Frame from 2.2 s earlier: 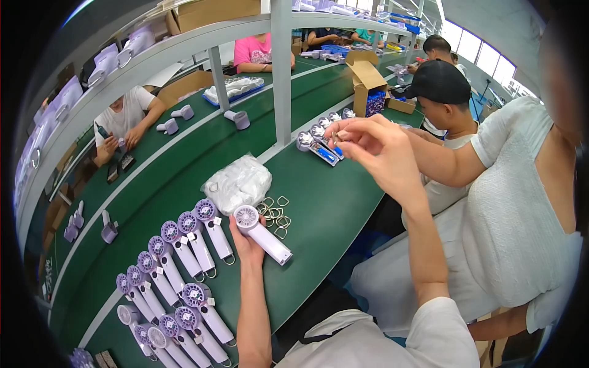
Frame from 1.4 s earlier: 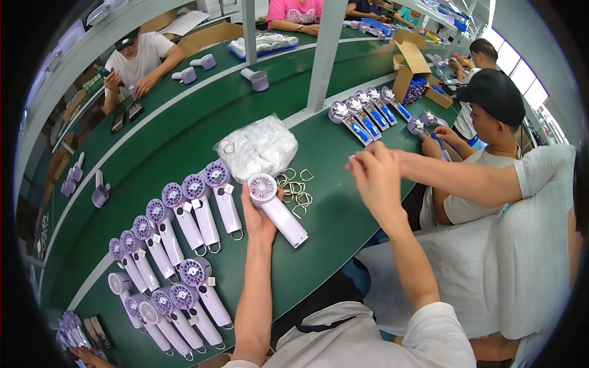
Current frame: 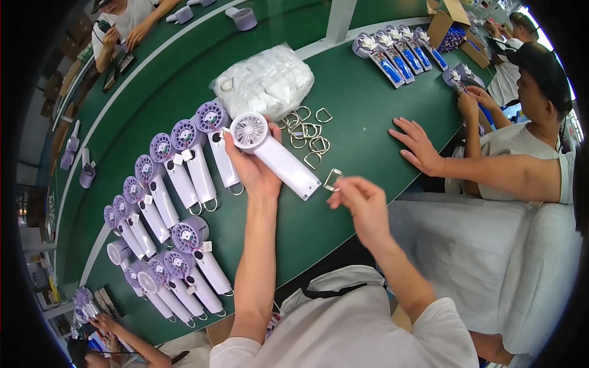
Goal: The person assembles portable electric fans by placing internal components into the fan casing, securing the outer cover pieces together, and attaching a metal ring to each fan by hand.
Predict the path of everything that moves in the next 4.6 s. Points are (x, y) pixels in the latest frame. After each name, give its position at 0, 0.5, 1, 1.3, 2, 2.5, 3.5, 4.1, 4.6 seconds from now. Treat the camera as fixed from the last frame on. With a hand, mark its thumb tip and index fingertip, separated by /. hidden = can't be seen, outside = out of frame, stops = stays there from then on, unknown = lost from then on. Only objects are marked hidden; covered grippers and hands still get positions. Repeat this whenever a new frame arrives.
lavender handheld fan: (273, 156) (273, 155) (287, 142) (278, 139) (289, 143) (289, 143) (311, 162) (303, 166) (313, 151)
metal D-ring: (333, 180) (316, 192) (327, 176) (323, 175) (337, 184) (336, 194) (334, 214) hidden hidden
left hand: (223, 134)/(251, 117) (222, 135)/(247, 118) (277, 134)/(281, 120) (291, 139)/(280, 120) (299, 145)/(304, 129) (305, 154)/(309, 143) (318, 153)/(311, 128) (286, 140)/(285, 117) (278, 140)/(275, 112)
right hand: (342, 184)/(334, 185) (326, 192)/(316, 197) (334, 178)/(327, 183) (330, 177)/(323, 183) (317, 175)/(311, 173) (316, 181)/(314, 176) (312, 189)/(314, 197) (309, 193)/(311, 192) (322, 177)/(328, 169)

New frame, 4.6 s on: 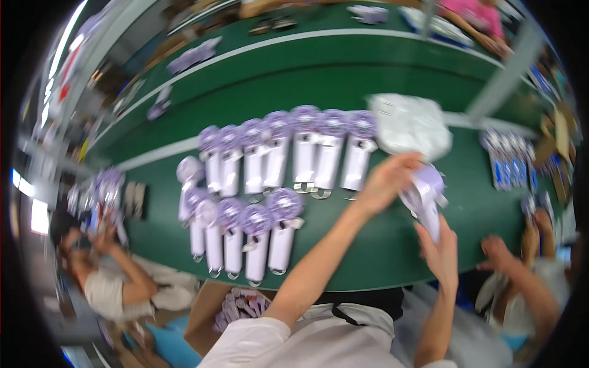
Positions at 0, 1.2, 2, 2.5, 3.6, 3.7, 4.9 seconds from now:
lavender handheld fan: (426, 202) (192, 225) (171, 223) stops
metal D-ring: hidden (229, 260) (183, 254) stops
open fan body with blue battery: (494, 158) (494, 158) (494, 158) (472, 157) (397, 211) (397, 211) (386, 206)
left hand: (412, 178)/(416, 155) (433, 164)/(437, 173) (409, 172)/(409, 175) (409, 176)/(406, 178) (392, 158)/(414, 161) (397, 158)/(419, 163) (396, 158)/(415, 174)
right hand: (418, 226)/(424, 223) (186, 239)/(207, 215) (172, 181)/(182, 164) (455, 146)/(480, 128) (417, 204)/(453, 170) (437, 207)/(461, 187) (435, 220)/(435, 220)

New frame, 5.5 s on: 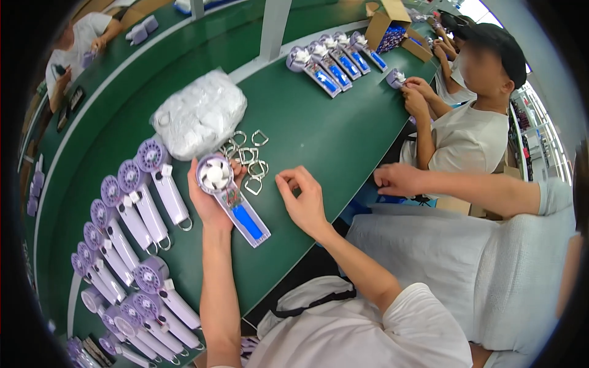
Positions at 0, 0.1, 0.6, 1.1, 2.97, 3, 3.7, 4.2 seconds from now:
right hand: (279, 180)/(282, 179) (285, 175)/(287, 174) (285, 175)/(288, 166) (353, 136)/(337, 156) (309, 155)/(317, 166) (311, 154)/(319, 165) (308, 155)/(314, 163) (241, 194)/(246, 191)

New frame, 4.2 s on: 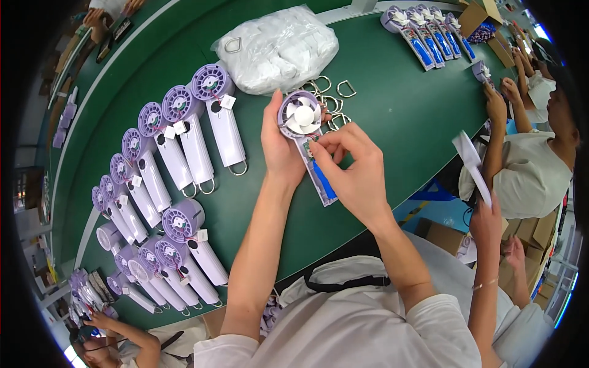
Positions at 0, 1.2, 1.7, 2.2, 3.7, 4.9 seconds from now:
lavender fan cover with grille: (472, 167) (472, 167) (472, 167) (472, 167) (472, 167) (329, 152)
left hand: (272, 95)/(311, 96) (265, 94)/(309, 96) (272, 93)/(313, 96) (273, 92)/(308, 95) (266, 94)/(303, 93) (268, 91)/(300, 85)
right hand: (317, 147)/(323, 144) (313, 137)/(315, 130) (320, 141)/(325, 136) (318, 133)/(318, 131) (314, 131)/(320, 126) (302, 123)/(324, 80)

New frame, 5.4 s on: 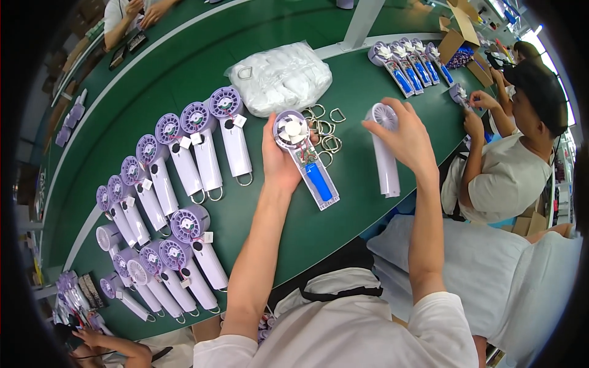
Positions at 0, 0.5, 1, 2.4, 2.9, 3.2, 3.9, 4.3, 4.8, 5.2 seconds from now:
left hand: (269, 116)/(297, 116) (270, 114)/(298, 116) (272, 117)/(303, 119) stops
right hand: (369, 124)/(385, 104) (380, 126)/(393, 107) (315, 150)/(318, 145) (313, 157)/(319, 153) (310, 174)/(311, 160) (309, 177)/(313, 159) (326, 157)/(326, 144) (316, 168)/(318, 159) stops

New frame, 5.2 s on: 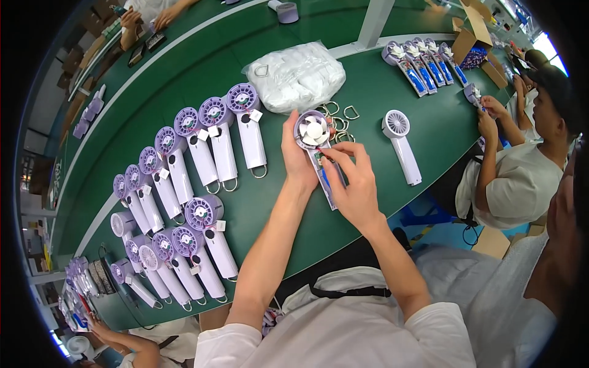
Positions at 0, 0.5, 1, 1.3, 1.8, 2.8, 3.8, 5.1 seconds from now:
open fan body with blue battery: (319, 158) (319, 157) (330, 158) (331, 161) (331, 163) (322, 161) (329, 155) (309, 103)
lavender fan cover with grille: (401, 146) (401, 146) (395, 145) (337, 151) (335, 155) (331, 152) (334, 154) (318, 96)
left hand: (290, 112)/(320, 116) (288, 111)/(320, 115) (298, 113)/(324, 117) (303, 113)/(328, 112) (306, 113)/(329, 114) (290, 110)/(321, 102) (315, 109)/(328, 115) (302, 100)/(327, 96)
right hand: (327, 165)/(328, 151) (357, 138)/(327, 146) (384, 129)/(392, 103) (326, 139)/(335, 101) (324, 145)/(332, 106) (347, 99)/(356, 99) (338, 113)/(326, 128) (346, 116)/(347, 109)

